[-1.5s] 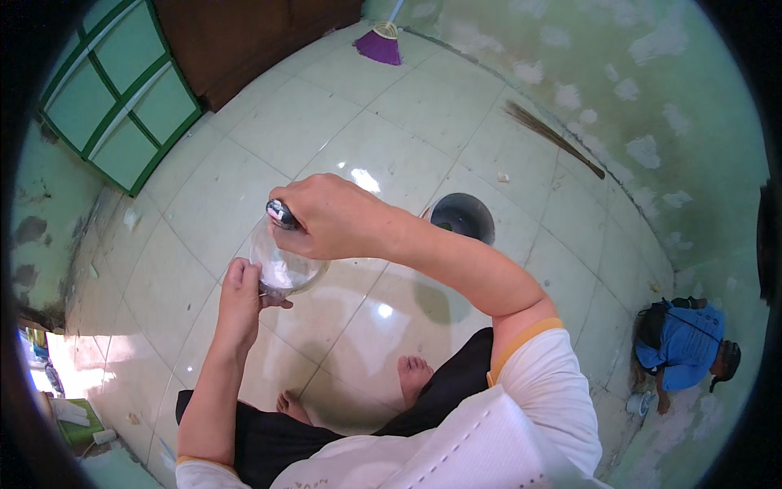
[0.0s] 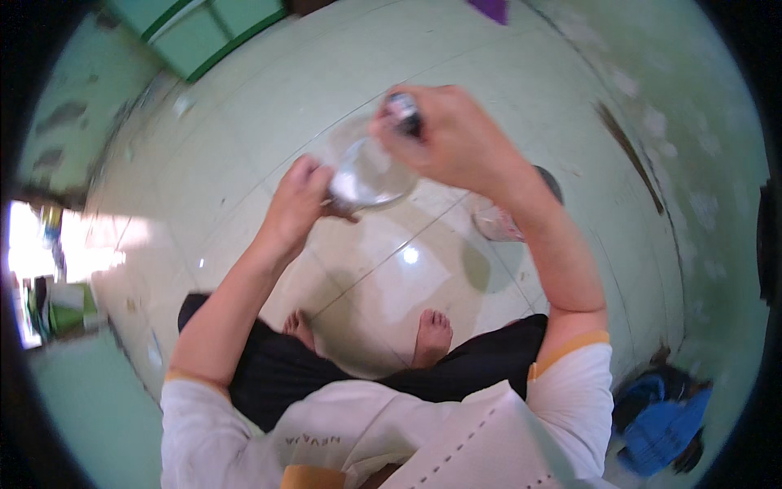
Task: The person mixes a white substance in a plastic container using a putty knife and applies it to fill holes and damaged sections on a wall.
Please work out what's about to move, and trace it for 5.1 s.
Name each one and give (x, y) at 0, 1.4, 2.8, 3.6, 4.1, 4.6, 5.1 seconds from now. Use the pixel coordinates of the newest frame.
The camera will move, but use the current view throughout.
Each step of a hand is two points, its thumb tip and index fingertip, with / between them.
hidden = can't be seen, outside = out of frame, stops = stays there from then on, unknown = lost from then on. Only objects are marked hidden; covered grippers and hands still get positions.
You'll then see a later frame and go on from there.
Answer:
putty knife with black handle: (396, 125) (393, 129) (386, 131) (394, 136) (392, 126) (375, 152) (382, 152)
left hand: (328, 167)/(335, 176) (342, 166)/(341, 179) (344, 161)/(341, 174) (338, 160)/(336, 173) stops
right hand: (378, 131)/(390, 126) (386, 134)/(395, 125) (378, 125)/(388, 122) (383, 121)/(394, 121) (396, 106)/(405, 111) (368, 138)/(379, 136) (376, 136)/(386, 133)

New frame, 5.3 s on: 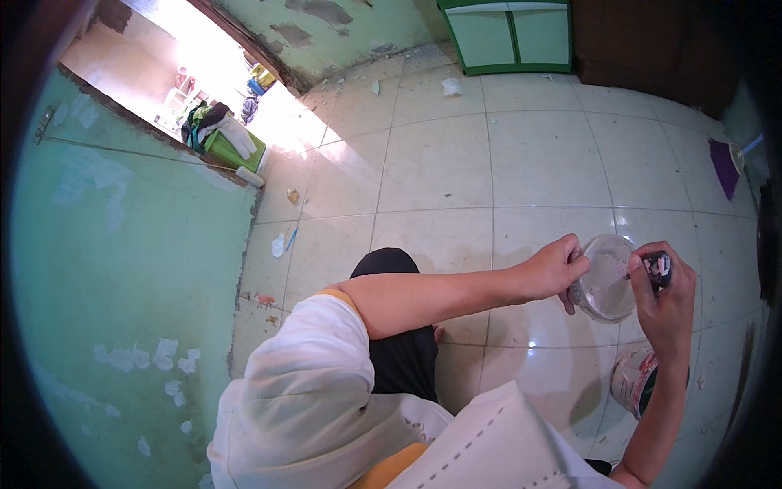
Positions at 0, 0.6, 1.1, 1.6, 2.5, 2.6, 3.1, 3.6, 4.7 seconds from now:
right hand: (637, 260)/(641, 265) (635, 270)/(639, 273) (634, 273)/(639, 275) (634, 270)/(639, 273) (637, 289)/(641, 272) (631, 297)/(634, 279) (646, 286)/(655, 275) (657, 267)/(658, 276) (633, 278)/(642, 274)

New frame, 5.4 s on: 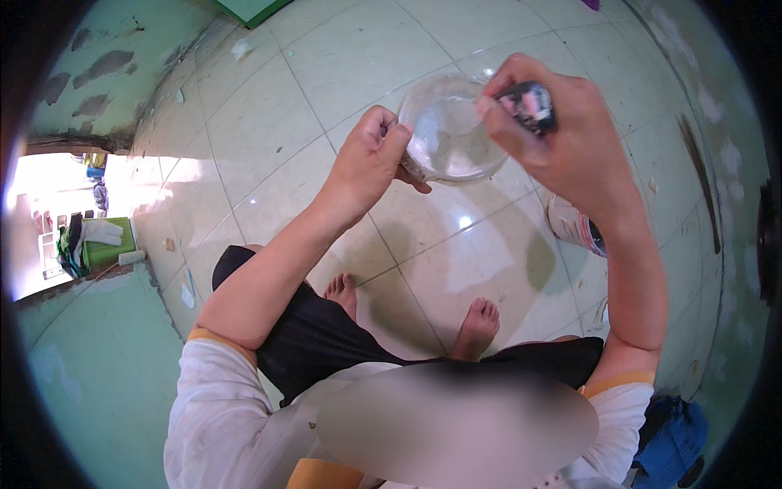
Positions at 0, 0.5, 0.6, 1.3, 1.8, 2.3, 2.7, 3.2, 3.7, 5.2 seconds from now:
putty knife with black handle: (495, 111) (488, 108) (483, 106) (476, 123) (498, 117) (480, 139) (476, 108) (476, 117) (478, 114) (474, 141)
right hand: (488, 110)/(504, 103) (491, 94)/(504, 102) (490, 91)/(501, 104) (469, 124)/(486, 123) (489, 112)/(507, 102) (483, 138)/(493, 125) (485, 92)/(491, 102) (471, 114)/(489, 110) (471, 110)/(486, 110) (485, 163)/(479, 139)

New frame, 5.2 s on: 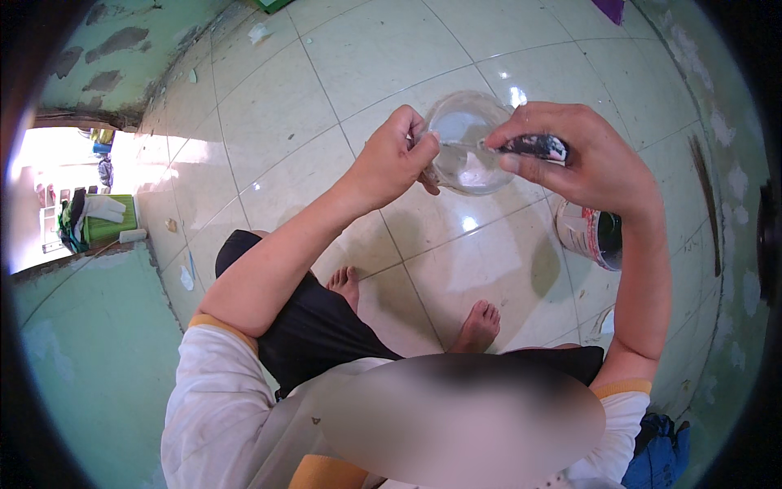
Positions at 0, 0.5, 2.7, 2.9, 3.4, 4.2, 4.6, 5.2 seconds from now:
clear plastic container: (470, 143) (471, 137) (461, 132) (468, 131) (464, 128) (474, 140) stops
putty knife with black handle: (499, 145) (515, 117) (499, 132) (514, 127) (493, 122) (495, 134) (506, 129) (510, 117)
right hand: (508, 168)/(503, 144) (516, 108)/(522, 109) (508, 137)/(512, 125) (513, 112)/(516, 116) (500, 105)/(500, 115) (490, 122)/(500, 124) (499, 121)/(510, 122) (505, 111)/(519, 116)

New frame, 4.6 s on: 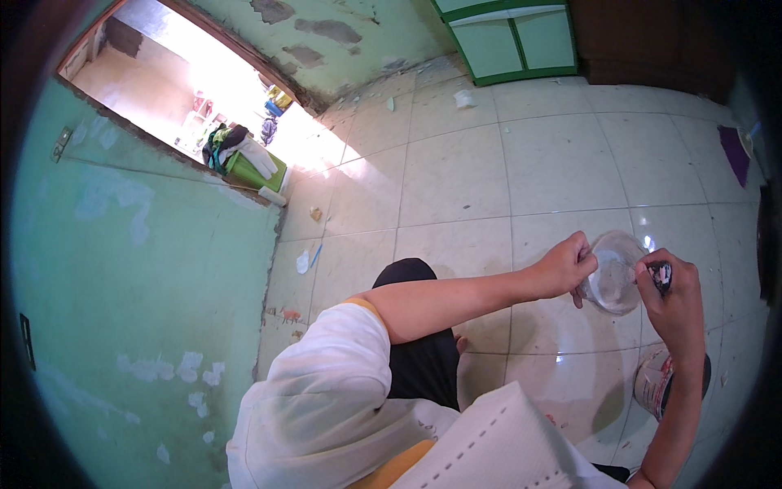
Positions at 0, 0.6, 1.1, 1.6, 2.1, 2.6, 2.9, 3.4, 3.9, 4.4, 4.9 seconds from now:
clear plastic container: (615, 273) (617, 271) (627, 274) (626, 266) (625, 269) (653, 317) (630, 311) (607, 297) (607, 300) (604, 298) (599, 301)
putty knife with black handle: (641, 275) (647, 267) (653, 271) (649, 266) (654, 274) (668, 292) (654, 301) (630, 286) stops
left hand: (597, 258)/(584, 258) (593, 253)/(585, 256) (598, 254)/(585, 257) (593, 248)/(582, 251) (593, 249)/(583, 254) (597, 264)/(592, 274) (586, 268)/(583, 274) (576, 261)/(575, 267) (577, 264)/(577, 269) (575, 266)/(574, 272) (573, 264)/(571, 270)
right hand: (639, 268)/(645, 271) (646, 262)/(652, 268) (653, 268)/(657, 266) (654, 261)/(655, 266) (651, 268)/(655, 272) (729, 316)/(729, 318) unknown

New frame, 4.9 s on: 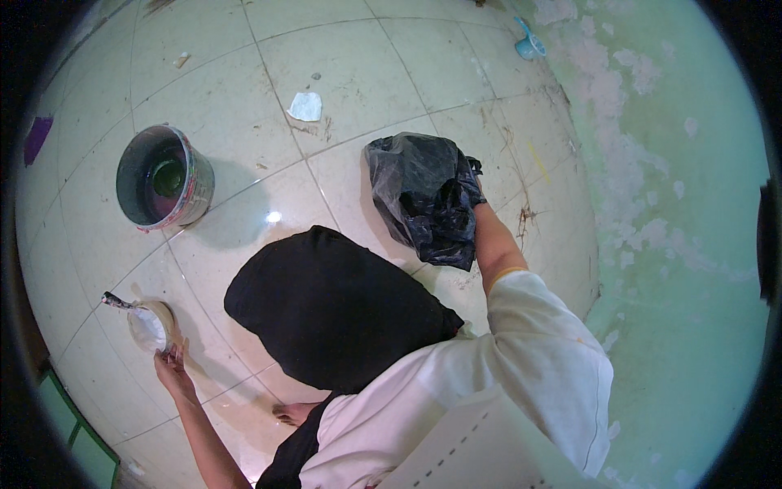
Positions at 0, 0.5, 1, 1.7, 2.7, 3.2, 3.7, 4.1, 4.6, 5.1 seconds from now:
small black bag with blue-white packet: (472, 178) (492, 147) (363, 75) (131, 380) (104, 388) (115, 397) (117, 393) (108, 385) (72, 389) (73, 352)
left hand: (157, 349)/(164, 343) (149, 350)/(159, 348) (111, 380)/(111, 378) (113, 390)/(121, 348) (112, 414)/(100, 376) (100, 419)/(80, 388) (117, 403)/(108, 375) (110, 397)/(104, 380) unknown
right hand: (456, 167)/(455, 166) (491, 146)/(501, 143) (368, 77)/(377, 48) (138, 412)/(91, 386) (108, 396)/(83, 369) (117, 394)/(92, 372) (110, 407)/(88, 374) (78, 376)/(75, 362) unknown

